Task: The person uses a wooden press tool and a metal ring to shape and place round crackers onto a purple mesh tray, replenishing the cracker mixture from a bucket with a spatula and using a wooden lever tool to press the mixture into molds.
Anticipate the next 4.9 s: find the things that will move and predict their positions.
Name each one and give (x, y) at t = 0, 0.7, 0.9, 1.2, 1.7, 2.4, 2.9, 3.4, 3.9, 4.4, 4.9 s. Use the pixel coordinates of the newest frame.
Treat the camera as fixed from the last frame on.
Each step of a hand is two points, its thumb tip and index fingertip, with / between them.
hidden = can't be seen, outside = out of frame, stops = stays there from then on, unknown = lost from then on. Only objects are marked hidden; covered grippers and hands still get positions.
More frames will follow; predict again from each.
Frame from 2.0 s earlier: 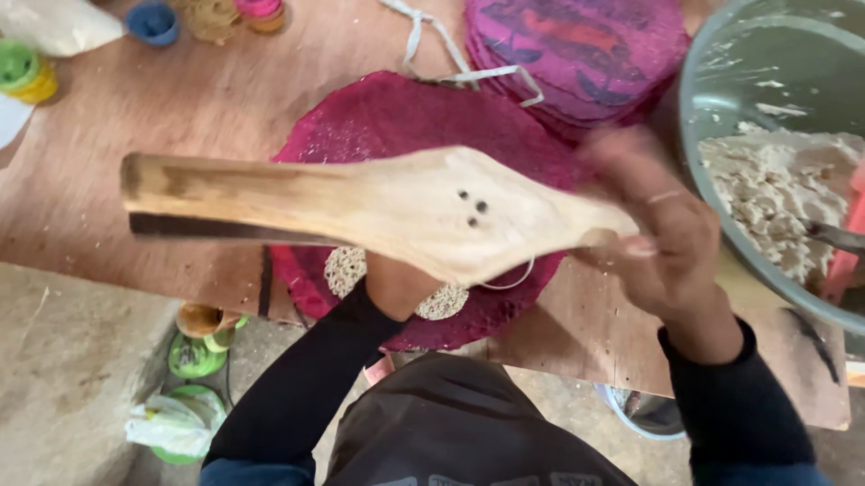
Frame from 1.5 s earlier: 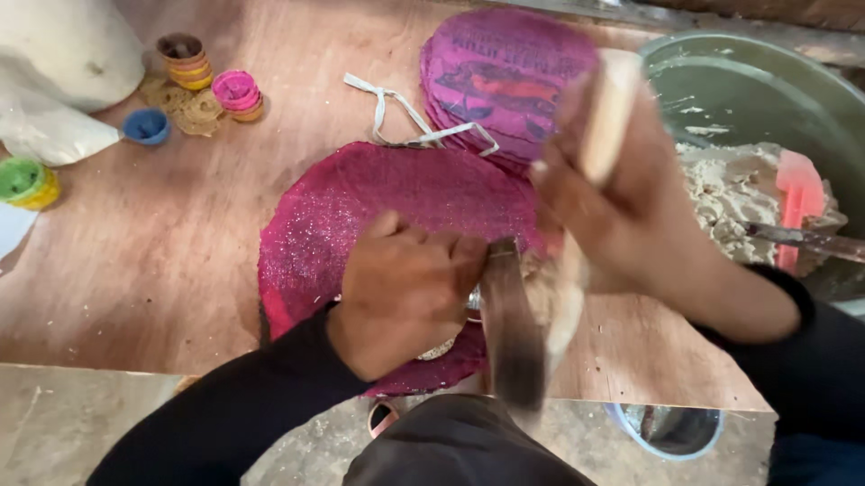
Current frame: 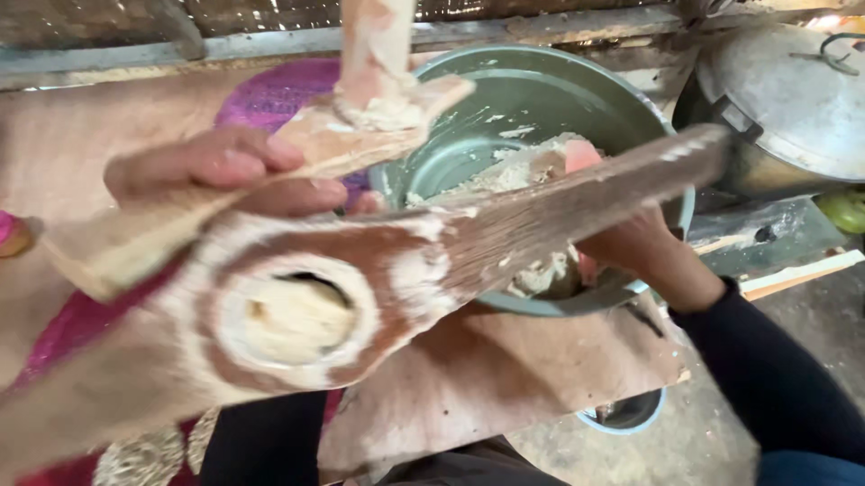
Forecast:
light wooden T-shaped plunger: (345, 128) (325, 97) (329, 102) (330, 103) (357, 115) (359, 115) (332, 110) (272, 92) (280, 313) (121, 453) (102, 484)
dark wooden press handle with metal barrel: (297, 317) (383, 229) (381, 228) (399, 203) (425, 194) (435, 159) (408, 151) (342, 123) outside outside outside
long dark knife-like spatula: hidden hidden hidden (505, 247) (610, 219) (448, 92) (530, 174) (556, 231) (586, 263) (468, 275) (468, 275)
left hand: (302, 278)/(276, 176) (287, 139)/(293, 109) (342, 220)/(300, 145) (383, 145)/(329, 119) (418, 151)/(388, 139) (433, 134)/(378, 128) (440, 131)/(387, 109) (366, 122)/(293, 89) (78, 377)/(38, 332) outside outside
right hand: (539, 227)/(542, 218) (528, 199)/(519, 191) (514, 229)/(513, 227) (533, 252)/(525, 243) (670, 228)/(656, 204) (517, 228)/(512, 194) (587, 262)/(582, 220) (618, 278)/(597, 249) (522, 277)/(522, 279) (456, 361)/(460, 357) (491, 279)/(459, 262)

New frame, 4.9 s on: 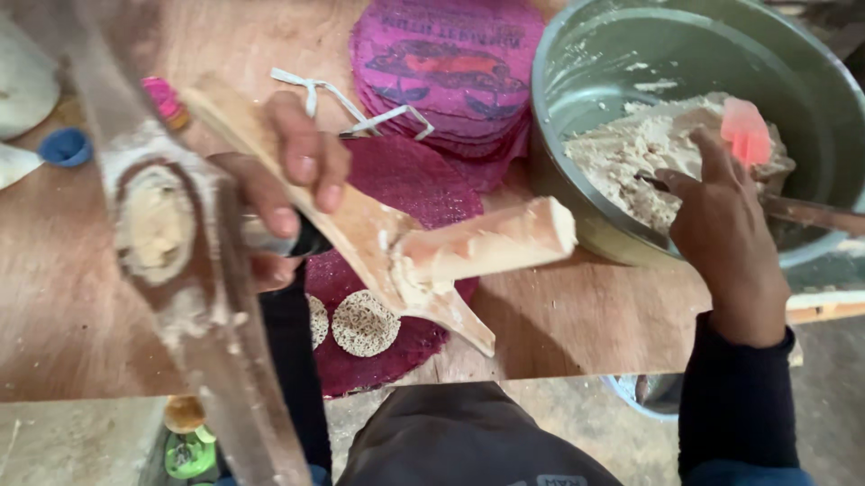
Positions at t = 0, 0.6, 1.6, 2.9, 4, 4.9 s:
light wooden T-shaped plunger: (403, 259) (566, 178) (450, 221) (395, 34) (395, 51) (395, 51)
dark wooden press handle with metal barrel: (169, 229) (207, 170) (370, 265) (428, 46) stops
round magenta mesh tray: (351, 263) (351, 263) (351, 263) (351, 263) (314, 235) (309, 267)
left hand: (312, 246)/(301, 190) (286, 156)/(238, 118) (387, 277)/(347, 233) (348, 379)/(342, 370) (322, 385)/(320, 364) (213, 436)/(262, 383)
right hand: (689, 183)/(662, 158) (615, 122)/(523, 132) (500, 293)/(437, 305) (404, 89)/(419, 66) (454, 155)/(439, 172) (462, 252)/(440, 230)

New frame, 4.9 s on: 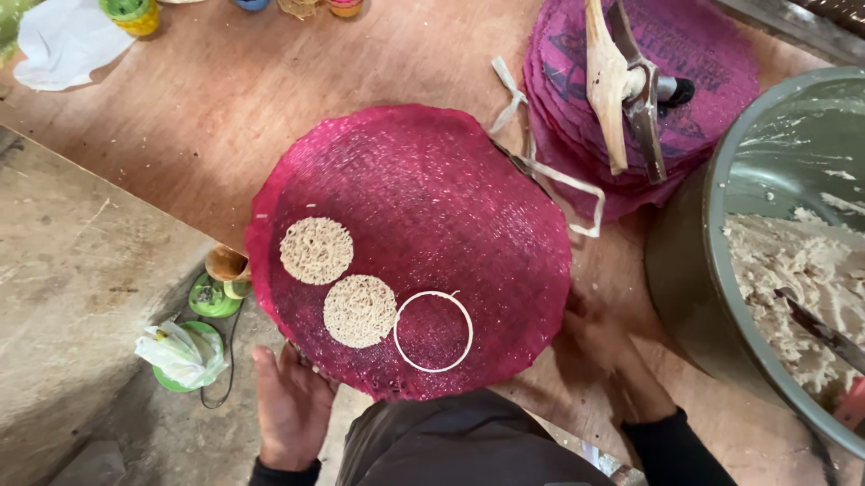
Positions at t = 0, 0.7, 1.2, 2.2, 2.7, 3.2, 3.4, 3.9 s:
light wooden T-shaped plunger: (608, 81) (608, 81) (608, 81) (518, 157) (389, 188) (347, 197) (363, 199) (315, 191)
dark wooden press handle with metal barrel: (646, 89) (646, 89) (646, 89) (438, 162) (339, 229) (305, 228) (322, 235) (257, 205)
round magenta mesh tray: (409, 250) (437, 210) (419, 197) stops
left hand: (252, 351)/(310, 323) (267, 146)/(333, 186) (268, 118)/(305, 159) outside (89, 68)/(169, 65) (107, 99)/(157, 132) (148, 114)/(185, 138) (92, 108)/(114, 130)
right hand: (550, 308)/(538, 274) (490, 351)/(497, 326) (472, 384)/(469, 397) (581, 292)/(527, 256) (522, 223)/(515, 262) (470, 219)/(485, 261) (478, 221)/(505, 268) (419, 225)/(470, 250)

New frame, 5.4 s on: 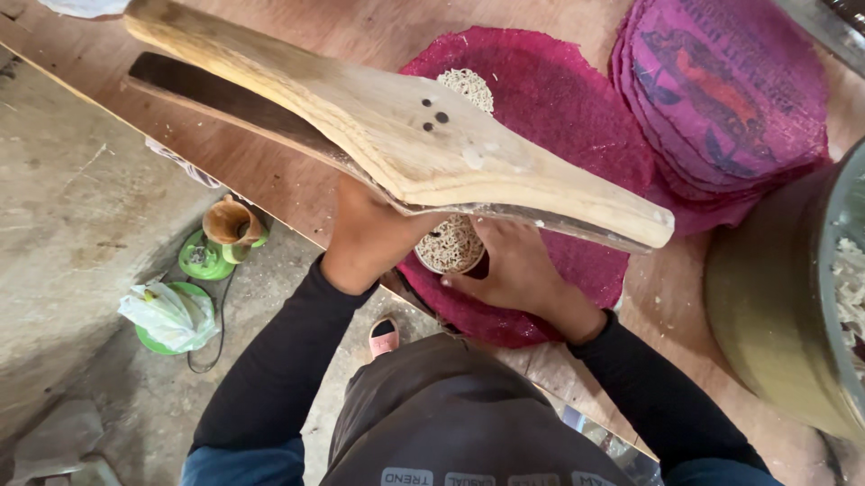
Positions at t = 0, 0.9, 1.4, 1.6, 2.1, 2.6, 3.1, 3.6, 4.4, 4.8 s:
light wooden T-shaped plunger: (412, 138) (415, 135) (697, 347) outside outside outside outside outside outside outside
dark wooden press handle with metal barrel: (365, 178) (387, 188) (617, 287) (809, 356) outside outside outside outside outside outside
thin white ring mold: (450, 243) (517, 277) stops
left hand: (457, 201)/(441, 155) (462, 197)/(445, 152) (624, 348)/(694, 296) (759, 313)/(819, 288) outside outside outside outside outside outside
right hand: (450, 283)/(472, 212) (510, 316)/(547, 227) outside outside outside outside outside outside outside outside

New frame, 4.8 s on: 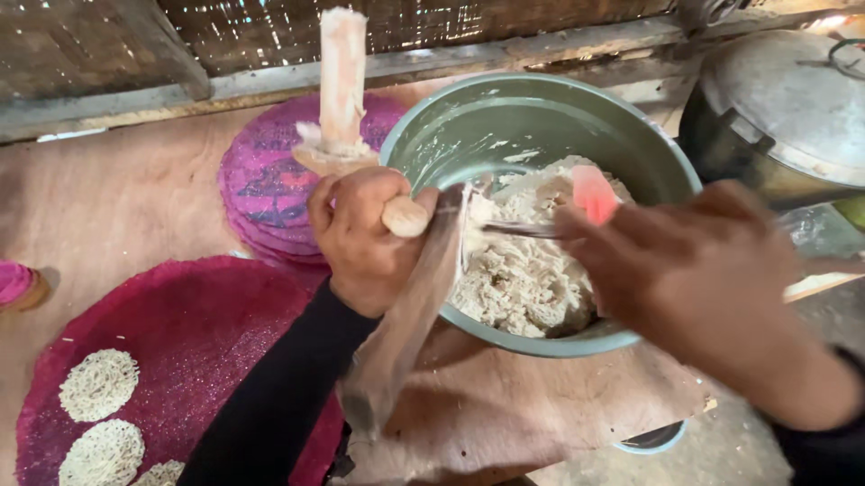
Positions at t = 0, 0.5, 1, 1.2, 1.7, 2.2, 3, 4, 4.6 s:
light wooden T-shaped plunger: (345, 149) (308, 168) (119, 139) (250, 296) (326, 377) (200, 482) (135, 433) (189, 415) (156, 458)
dark wooden press handle with metal barrel: (443, 243) (402, 194) (161, 195) outside outside outside outside (186, 462) outside
long dark knife-like spatula: (574, 232) (537, 224) (554, 253) (512, 274) stops
left hand: (445, 192)/(427, 192) (418, 178)/(380, 168) (218, 201)/(115, 163) (92, 241)/(2, 199) (51, 436)/(11, 415) outside outside outside outside
right hand: (587, 253)/(571, 227) (578, 261)/(580, 241) (579, 270)/(577, 260) (484, 256)/(476, 235) (302, 462)/(281, 372) outside/(147, 481) (274, 353)/(311, 394) (293, 358)/(353, 370) (244, 418)/(312, 411)

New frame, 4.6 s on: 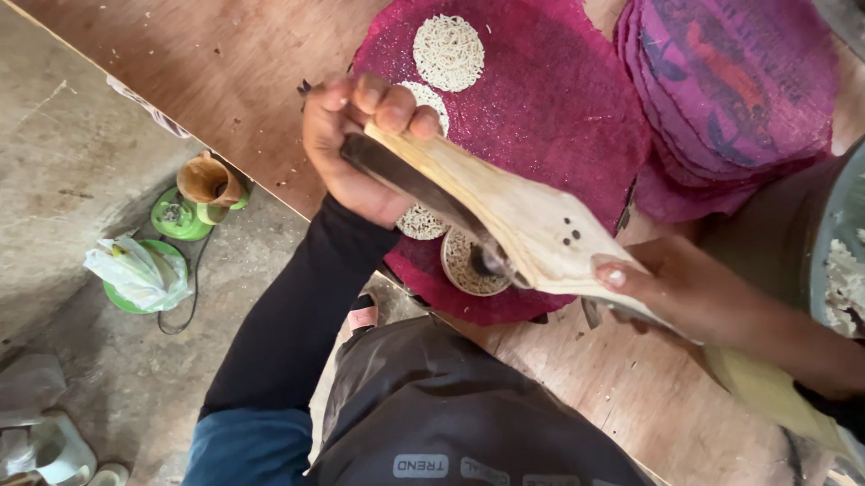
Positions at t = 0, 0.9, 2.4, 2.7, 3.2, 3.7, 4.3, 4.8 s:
light wooden T-shaped plunger: (534, 229) (542, 204) (494, 184) (719, 386) outside outside outside outside
dark wooden press handle with metal barrel: (489, 250) (474, 190) (378, 208) (627, 319) (646, 344) (700, 358) outside outside
left hand: (319, 87)/(338, 100) (548, 253)/(550, 181) (531, 231)/(536, 178) (607, 357)/(694, 300) (603, 365)/(620, 328) (700, 374)/(719, 339) outside outside
right hand: (583, 263)/(605, 306) (668, 237)/(586, 264) (829, 275)/(817, 219) outside outside outside outside outside

